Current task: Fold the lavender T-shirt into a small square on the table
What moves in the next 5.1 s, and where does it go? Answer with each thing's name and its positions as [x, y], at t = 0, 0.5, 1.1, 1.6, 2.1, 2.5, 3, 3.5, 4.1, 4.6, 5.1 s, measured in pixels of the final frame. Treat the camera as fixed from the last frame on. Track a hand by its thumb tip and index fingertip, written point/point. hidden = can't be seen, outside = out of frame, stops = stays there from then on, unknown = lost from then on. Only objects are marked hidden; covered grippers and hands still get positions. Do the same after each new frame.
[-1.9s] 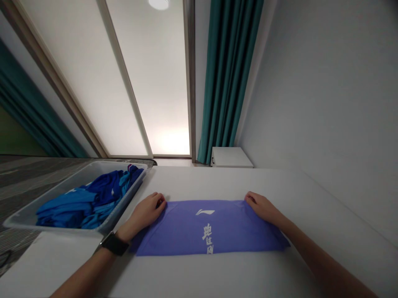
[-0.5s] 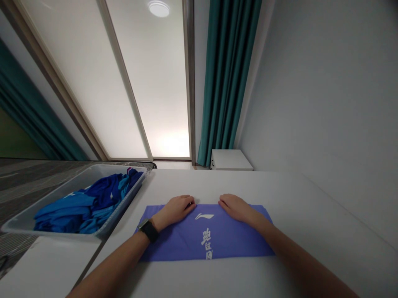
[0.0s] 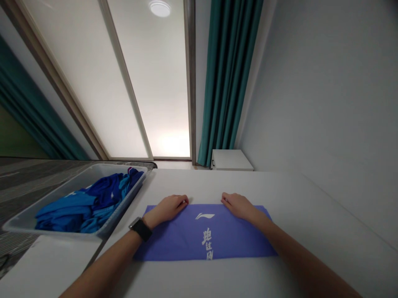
left hand: [186, 203]/[187, 207] [177, 201]/[178, 203] [166, 203]/[163, 210] [166, 202]/[163, 207] [166, 201]/[166, 205] [167, 203]/[165, 207] [167, 204]/[164, 207] [166, 204]/[164, 207] [184, 214]/[187, 201] [208, 233]/[206, 211] [195, 230]/[192, 207]
right hand: [223, 200]/[224, 204] [239, 198]/[237, 201] [248, 200]/[249, 207] [249, 201]/[244, 201] [259, 201]/[253, 203] [255, 210]/[248, 203] [249, 202]/[248, 206] [251, 203]/[246, 201] [230, 212]/[227, 200] [218, 221]/[223, 203] [232, 223]/[238, 206]

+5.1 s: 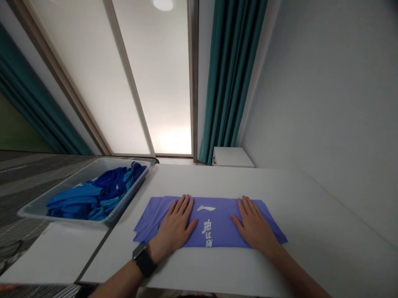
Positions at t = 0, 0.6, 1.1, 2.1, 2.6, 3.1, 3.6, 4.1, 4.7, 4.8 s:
lavender T-shirt: [208, 222] [207, 220] [207, 215] [204, 212] [202, 213] stops
left hand: [196, 220]/[193, 200] [176, 215]/[172, 198] [180, 205]/[171, 191] [206, 215]/[205, 198] [251, 218]/[246, 201] [263, 226]/[250, 202] [260, 222]/[252, 202] [257, 216]/[260, 215] [254, 208]/[256, 203] [246, 199]/[249, 191]
right hand: [231, 215]/[238, 200] [232, 214]/[238, 199] [229, 206]/[235, 193] [239, 210]/[240, 196] [260, 200]/[254, 192] [260, 200]/[252, 190] [261, 200]/[251, 191] [265, 214]/[258, 203] [266, 217]/[259, 206] [266, 216]/[260, 206]

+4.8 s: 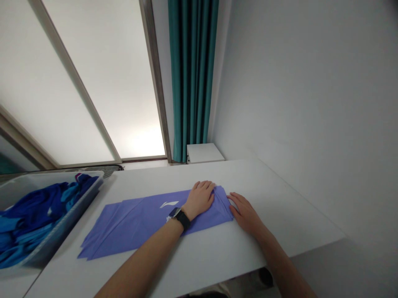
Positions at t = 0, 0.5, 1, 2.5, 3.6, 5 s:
lavender T-shirt: [169, 217] [169, 217] [169, 217] [170, 217] [172, 216] [177, 214]
left hand: [213, 194]/[216, 186] [218, 205]/[218, 192] [214, 204]/[213, 191] [203, 214]/[200, 197] [147, 218]/[144, 202] [157, 236]/[170, 210]
right hand: [231, 206]/[226, 198] [229, 217]/[217, 208] [231, 222]/[220, 211] [204, 204]/[201, 192] [197, 209]/[197, 194] [181, 201]/[188, 187]

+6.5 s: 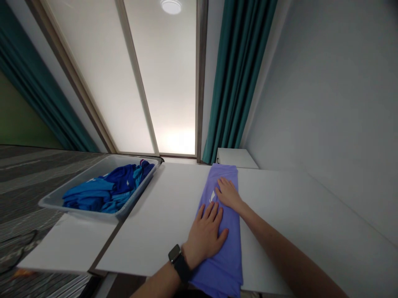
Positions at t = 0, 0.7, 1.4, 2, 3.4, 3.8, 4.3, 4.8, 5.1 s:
left hand: [229, 230]/[224, 210] [226, 218]/[221, 200] [200, 198]/[206, 191] [203, 188]/[207, 181] [207, 203]/[209, 189] [205, 216]/[207, 197] [208, 225]/[213, 203] [217, 254]/[226, 221] [215, 266]/[232, 246]
right hand: [217, 188]/[217, 179] [212, 187]/[213, 178] [205, 213]/[202, 197] [204, 227]/[198, 208] [218, 203]/[213, 194] [213, 212]/[211, 197] [225, 223]/[218, 209] [233, 247]/[223, 228] [235, 265]/[232, 269]

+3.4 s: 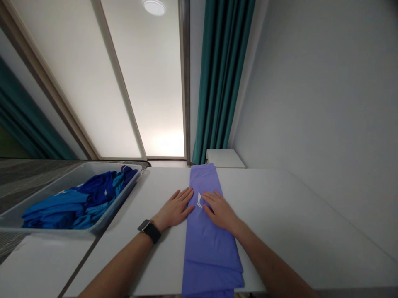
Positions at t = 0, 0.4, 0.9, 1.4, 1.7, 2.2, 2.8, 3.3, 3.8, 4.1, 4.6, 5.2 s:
lavender T-shirt: [209, 209] [208, 211] [209, 212] [209, 214] [209, 216] [209, 219] [208, 228] [208, 212] [207, 203] stops
left hand: [194, 207]/[196, 192] [192, 221]/[193, 200] [195, 230]/[200, 206] [203, 260]/[212, 225] [201, 273]/[217, 250] [194, 293]/[215, 263] [197, 288]/[208, 284] [201, 223]/[197, 227] [197, 199]/[198, 198] [194, 196]/[195, 199] [191, 195]/[192, 199] [190, 195]/[191, 198]
right hand: [205, 206]/[200, 197] [200, 216]/[198, 201] [212, 226]/[205, 213] [219, 250]/[210, 232] [221, 269]/[218, 274] [235, 289]/[216, 272] [239, 292]/[218, 288] [218, 221]/[212, 220] [212, 199]/[207, 198] stops

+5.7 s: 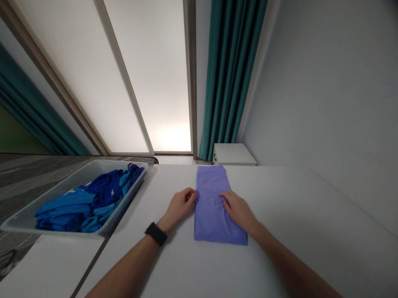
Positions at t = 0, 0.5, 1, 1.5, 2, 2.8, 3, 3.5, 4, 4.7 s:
left hand: [196, 194]/[198, 197] [199, 197]/[201, 196] [190, 191]/[193, 189] [197, 198]/[199, 198] [197, 195]/[199, 198] [196, 195]/[199, 197] [195, 197]/[196, 201] [194, 217]/[193, 212] [194, 229]/[192, 217] [204, 234]/[205, 215]
right hand: [225, 200]/[218, 197] [226, 197]/[219, 194] [225, 197]/[218, 195] [236, 190]/[229, 186] [230, 199]/[231, 204] [208, 220]/[202, 209] stops

